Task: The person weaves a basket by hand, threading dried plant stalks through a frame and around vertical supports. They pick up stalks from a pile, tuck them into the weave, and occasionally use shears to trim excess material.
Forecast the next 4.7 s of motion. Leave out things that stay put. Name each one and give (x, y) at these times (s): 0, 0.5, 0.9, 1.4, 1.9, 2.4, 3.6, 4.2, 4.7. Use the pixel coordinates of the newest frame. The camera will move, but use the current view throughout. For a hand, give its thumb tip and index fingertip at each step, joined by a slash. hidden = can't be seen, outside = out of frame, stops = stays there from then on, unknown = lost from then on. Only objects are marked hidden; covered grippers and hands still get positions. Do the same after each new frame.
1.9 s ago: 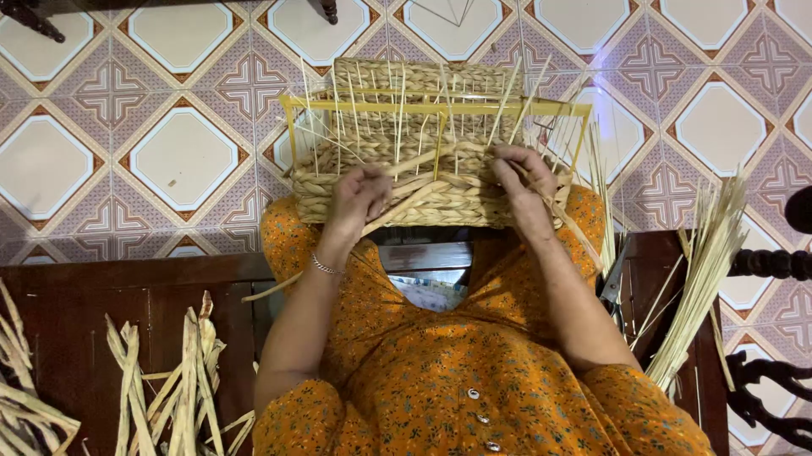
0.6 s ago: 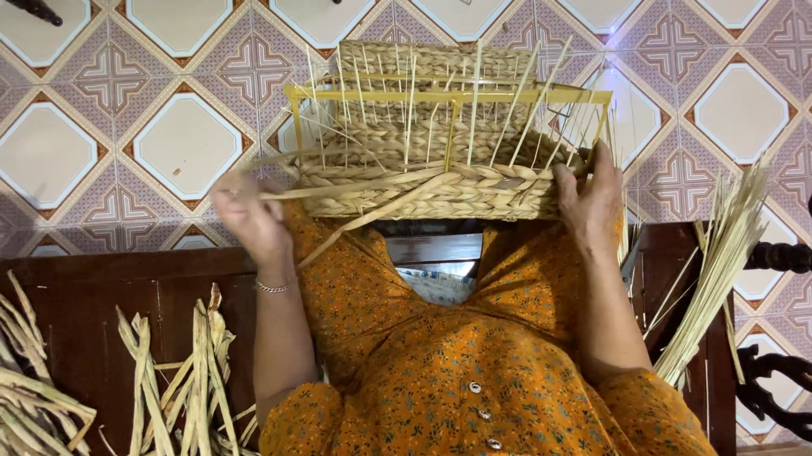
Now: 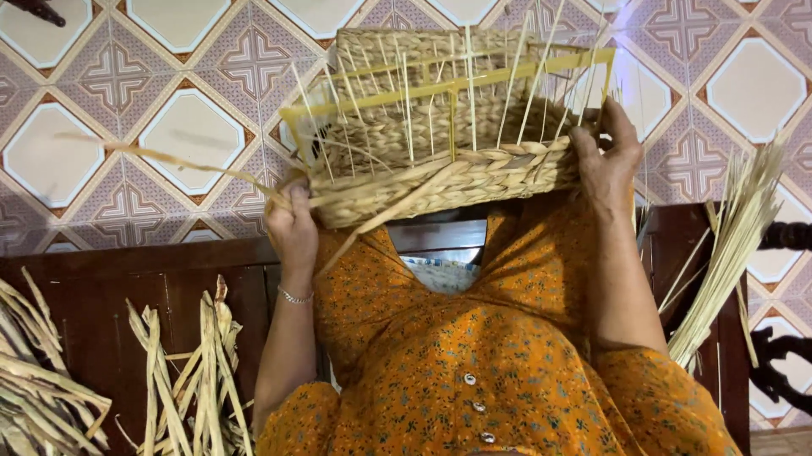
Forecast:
woven basket with yellow frame: (447, 139) (454, 133) (453, 135) (443, 134) (448, 130) (450, 131) (449, 123) (445, 131) (451, 122)
dried stalk with thin bent tip: (260, 185) (316, 203) (316, 203) (317, 214) (307, 199) (312, 204) (300, 195) (322, 142) (338, 187)
short dried stalk: (365, 227) (383, 222) (447, 184) (433, 173) (334, 216) (347, 107) (303, 221) (313, 209) hidden
left hand: (299, 190)/(310, 185) (354, 211)/(347, 212) (431, 166)/(429, 148) (414, 172)/(402, 181) (393, 164)/(397, 163) (430, 137)/(427, 143) (376, 192)/(378, 192) (410, 136)/(408, 123) (420, 184)/(420, 177)
right hand: (576, 131)/(604, 99) (480, 151)/(481, 136) (463, 145)/(464, 136) (447, 140)/(455, 134) (442, 168)/(437, 150) (451, 155)/(451, 148) (439, 155)/(424, 146) (429, 158)/(432, 160) (425, 150)/(425, 154)

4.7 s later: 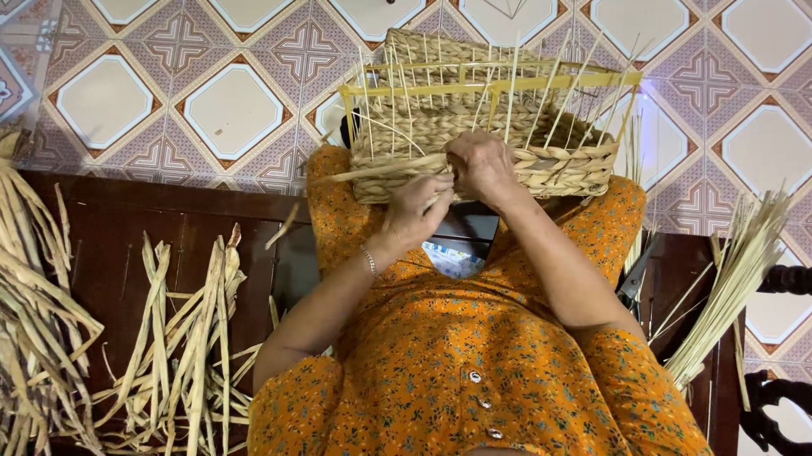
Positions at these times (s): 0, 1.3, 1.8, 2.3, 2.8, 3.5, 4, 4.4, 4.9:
woven basket with yellow frame: (485, 129) (469, 140) (470, 134) (476, 127) (484, 129) (482, 131) (479, 134) (481, 133) (484, 130)
dried stalk with thin bent tip: (362, 174) (336, 169) (336, 169) hidden hidden hidden hidden hidden hidden
short dried stalk: hidden (390, 216) (383, 217) (359, 232) (337, 247) (360, 170) (377, 116) (389, 135) (390, 142)
long dried stalk: hidden hidden (156, 270) (272, 185) (278, 188) (264, 207) (282, 242) stops
left hand: (443, 183)/(445, 177) (229, 254)/(217, 256) (283, 188)/(282, 185) (442, 159)/(439, 146) (431, 184)/(427, 167) (376, 166)/(380, 169) (417, 154)/(412, 168) (421, 155)/(421, 161) (418, 174)/(426, 188)
right hand: (454, 152)/(453, 156) (466, 148)/(470, 145) (453, 153)/(464, 152) (453, 171)/(456, 165) (452, 144)/(464, 137) (443, 154)/(436, 154) (439, 160)/(439, 157) (439, 162)/(445, 163) (436, 151)/(429, 154)

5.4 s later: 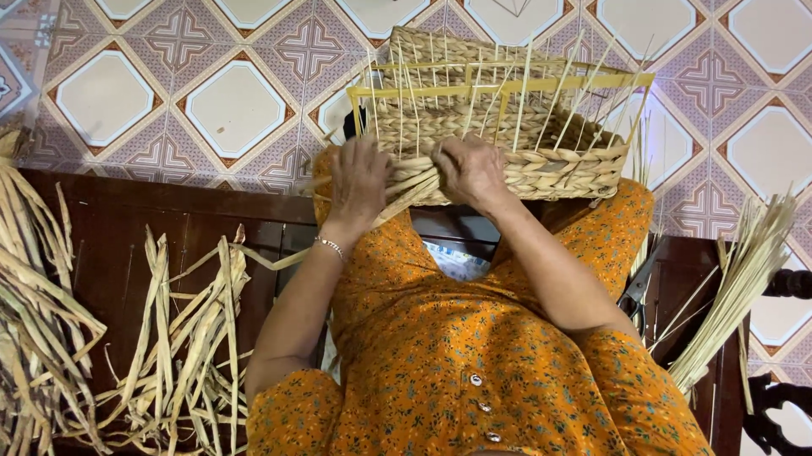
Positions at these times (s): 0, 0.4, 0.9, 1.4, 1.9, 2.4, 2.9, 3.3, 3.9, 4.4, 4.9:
long dried stalk: (294, 258) (294, 258) (275, 190) (308, 70) (326, 155) (302, 213) (295, 214) (278, 201) (308, 243) stops
left hand: (394, 167)/(385, 166) (389, 171)/(389, 172) (387, 166)/(382, 173) (414, 150)/(412, 163) (425, 177)/(430, 184) (380, 177)/(378, 172) (374, 196)/(369, 196) (419, 178)/(421, 164) (381, 144)/(397, 150) (387, 170)/(364, 132) (369, 175)/(363, 174)
right hand: (431, 152)/(442, 164) (443, 136)/(455, 134) (437, 167)/(429, 154) (441, 154)/(439, 160) (430, 147)/(427, 149) (427, 148)/(437, 157) (414, 150)/(417, 148) (415, 158)/(423, 168) (423, 154)/(421, 153) (423, 165)/(420, 172) (409, 157)/(414, 163)

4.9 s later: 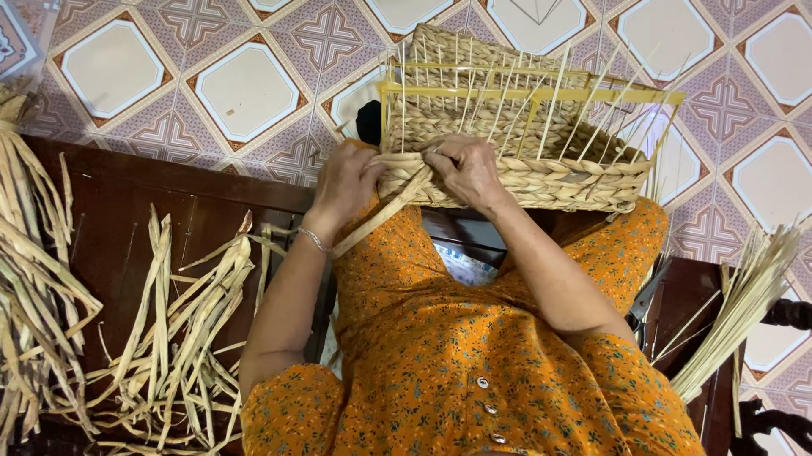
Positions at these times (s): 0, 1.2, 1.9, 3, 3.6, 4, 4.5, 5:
long dried stalk: (362, 232) (305, 118) (328, 138) (320, 182) (356, 197) stops
left hand: (383, 167)/(377, 166) (402, 162)/(399, 153) (415, 177)/(420, 172) (371, 205)/(372, 199) (389, 150)/(386, 140) (393, 138)/(402, 116) (373, 145)/(371, 125) (296, 144)/(318, 152)
right hand: (427, 152)/(431, 160) (417, 156)/(426, 164) (422, 141)/(420, 148) (403, 144)/(411, 149) (405, 145)/(412, 121) (401, 139)/(406, 147) (411, 151)/(399, 147) (404, 156)/(398, 149)

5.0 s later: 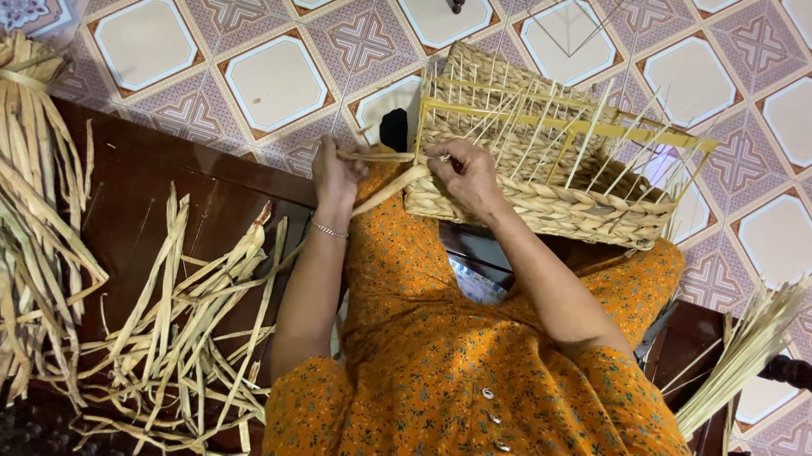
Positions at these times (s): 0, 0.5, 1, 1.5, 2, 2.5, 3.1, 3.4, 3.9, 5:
long dried stalk: (378, 198) (327, 207) (272, 134) (273, 134) (292, 139) (299, 176) (380, 53) (412, 42) (417, 84) (587, 215)
left hand: (324, 133)/(344, 144) (406, 185)/(407, 190) (410, 165)/(407, 158) (410, 163)/(414, 154) (412, 156)/(415, 144) (418, 171)/(418, 158) (417, 141)/(403, 125) (419, 152)/(423, 136) (427, 145)/(427, 140) (411, 138)/(406, 141)
right hand: (432, 160)/(427, 153) (417, 176)/(416, 158) (415, 166)/(420, 157) (420, 163)/(425, 164) (427, 161)/(424, 135) (432, 153)/(425, 145) (439, 159)/(429, 146) (448, 148)/(441, 124) (438, 138)/(443, 123) (588, 220)/(577, 219)

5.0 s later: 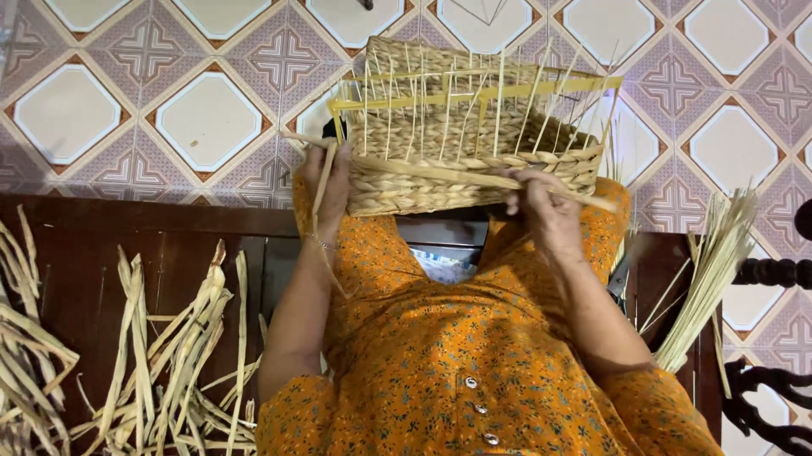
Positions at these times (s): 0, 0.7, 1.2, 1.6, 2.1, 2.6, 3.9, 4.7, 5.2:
woven basket with yellow frame: (472, 139) (490, 134) (488, 139) (489, 139) (484, 134) (488, 133) (456, 138) (471, 132) (471, 132)
long dried stalk: (476, 179) (479, 179) (502, 238) (502, 238) (502, 238) (545, 251) (374, 171) (473, 214) (473, 214)
thick dried stalk: hidden hidden hidden hidden hidden hidden (199, 317) (339, 214) (399, 193)
left hand: (345, 146)/(343, 150) (359, 168)/(356, 168) (388, 165)/(376, 162) (373, 151)/(359, 146) (382, 156)/(378, 143) (378, 162)/(372, 163) (231, 281)/(211, 273) (334, 219)/(346, 218) (388, 197)/(389, 202)
right hand: (529, 181)/(519, 182) (563, 181)/(536, 192) (422, 168)/(415, 159) (398, 157)/(391, 148) (398, 152)/(392, 131) (404, 151)/(420, 150) (401, 152)/(406, 149) (354, 213)/(341, 195) (447, 133)/(442, 149)

